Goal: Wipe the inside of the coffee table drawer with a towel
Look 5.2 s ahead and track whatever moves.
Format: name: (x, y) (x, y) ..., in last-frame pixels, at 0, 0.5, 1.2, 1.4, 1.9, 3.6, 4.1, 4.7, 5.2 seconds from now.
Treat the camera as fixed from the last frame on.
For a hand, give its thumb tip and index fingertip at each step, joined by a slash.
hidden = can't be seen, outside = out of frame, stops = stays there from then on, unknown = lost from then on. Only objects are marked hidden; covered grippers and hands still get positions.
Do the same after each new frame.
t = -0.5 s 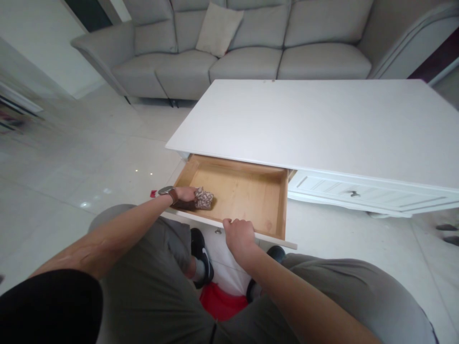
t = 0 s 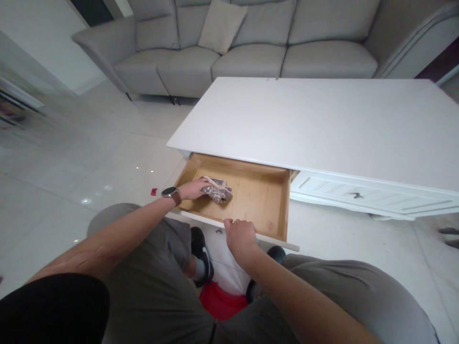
brown patterned towel: (217, 191) (208, 192) (217, 200) (208, 191) (231, 189) hidden (216, 190) (217, 192) (221, 190)
left hand: (212, 191)/(216, 188) (198, 198)/(201, 195) (210, 203)/(214, 201) (200, 193)/(203, 190) (225, 198)/(229, 190) unknown

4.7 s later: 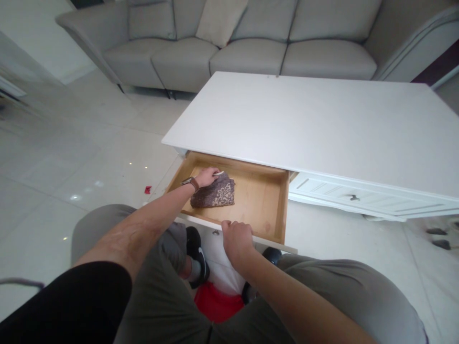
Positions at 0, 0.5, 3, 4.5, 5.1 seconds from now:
brown patterned towel: (214, 192) (218, 189) (198, 207) (285, 210) (290, 206)
left hand: (219, 177)/(221, 176) (219, 210)/(228, 184) (221, 264)/(221, 264) (216, 243)/(223, 241) (216, 242)/(221, 242)
right hand: (232, 230)/(229, 225) (232, 230)/(229, 225) (201, 211)/(199, 211) (285, 229)/(281, 233) (287, 218)/(283, 216)

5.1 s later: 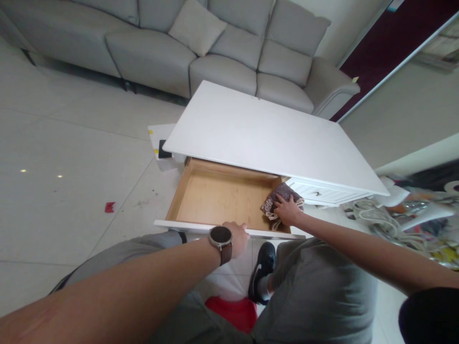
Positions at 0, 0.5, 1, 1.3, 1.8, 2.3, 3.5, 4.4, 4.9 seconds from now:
brown patterned towel: (281, 204) (278, 190) (276, 190) (276, 189) (277, 203) stops
left hand: (241, 246)/(242, 245) (238, 259)/(240, 251) (244, 242)/(243, 248) (244, 245)/(241, 249) stops
right hand: (281, 215)/(275, 213) (274, 194)/(271, 192) (269, 198)/(267, 193) (268, 199)/(267, 196) (267, 216)/(267, 213) stops

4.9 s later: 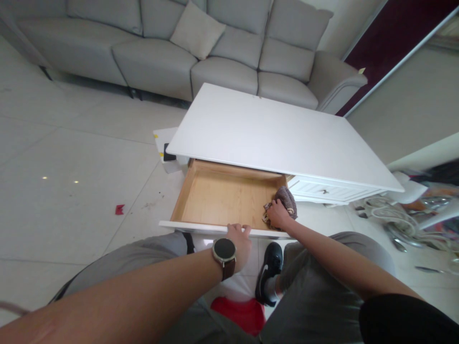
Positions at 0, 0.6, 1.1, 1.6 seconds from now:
brown patterned towel: (282, 204) (279, 188) (255, 197) (253, 185)
right hand: (270, 218)/(271, 215) (274, 193)/(271, 191) (263, 190)/(260, 190) (253, 195)/(253, 188)

